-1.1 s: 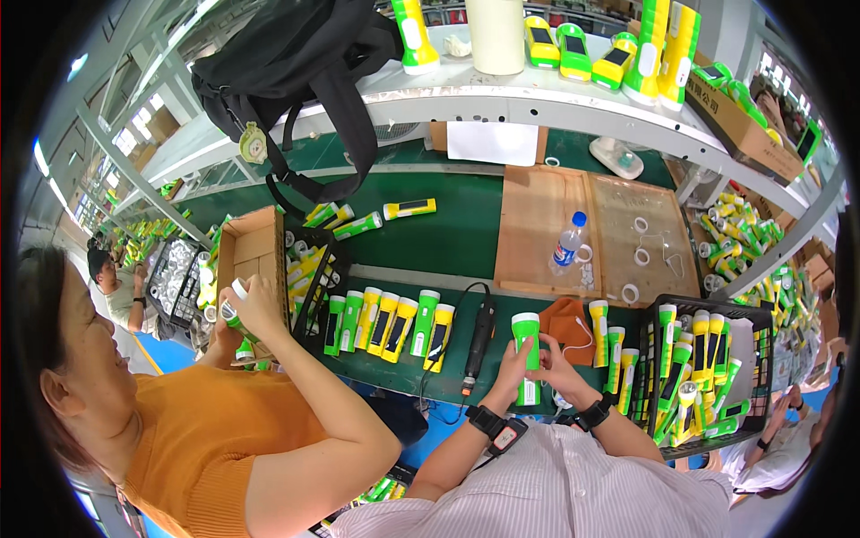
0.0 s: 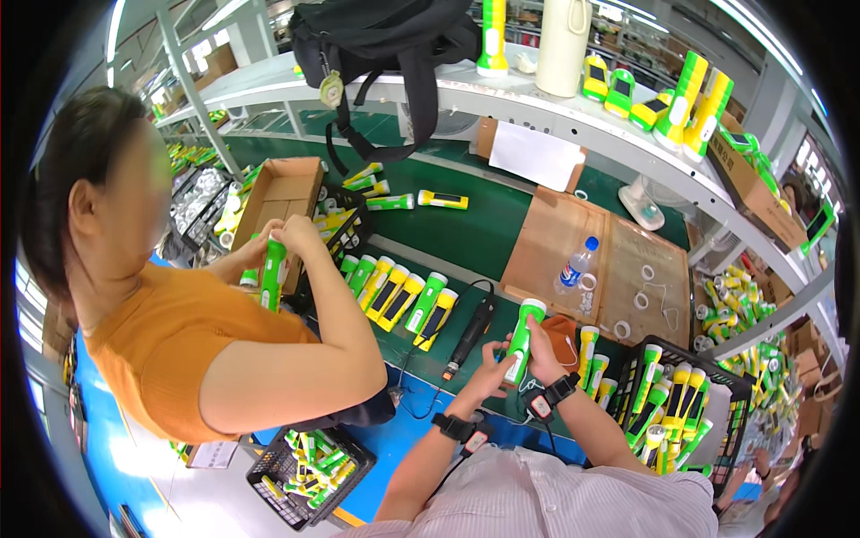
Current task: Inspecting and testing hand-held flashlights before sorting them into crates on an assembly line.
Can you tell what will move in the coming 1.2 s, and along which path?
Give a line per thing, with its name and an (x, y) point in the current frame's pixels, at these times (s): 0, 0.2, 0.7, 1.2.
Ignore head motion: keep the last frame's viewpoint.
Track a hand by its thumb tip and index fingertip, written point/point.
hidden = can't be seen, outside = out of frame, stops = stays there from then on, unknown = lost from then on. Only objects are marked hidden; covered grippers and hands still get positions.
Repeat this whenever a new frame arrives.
green and white flashlight: (523, 342) (506, 359) (502, 398) (499, 386)
left hand: (513, 354)/(503, 352) (514, 379)/(506, 373) (525, 383)/(522, 384) (521, 369)/(519, 370)
right hand: (529, 316)/(518, 325) (513, 331)/(504, 335) (498, 358)/(504, 364) (509, 343)/(505, 341)

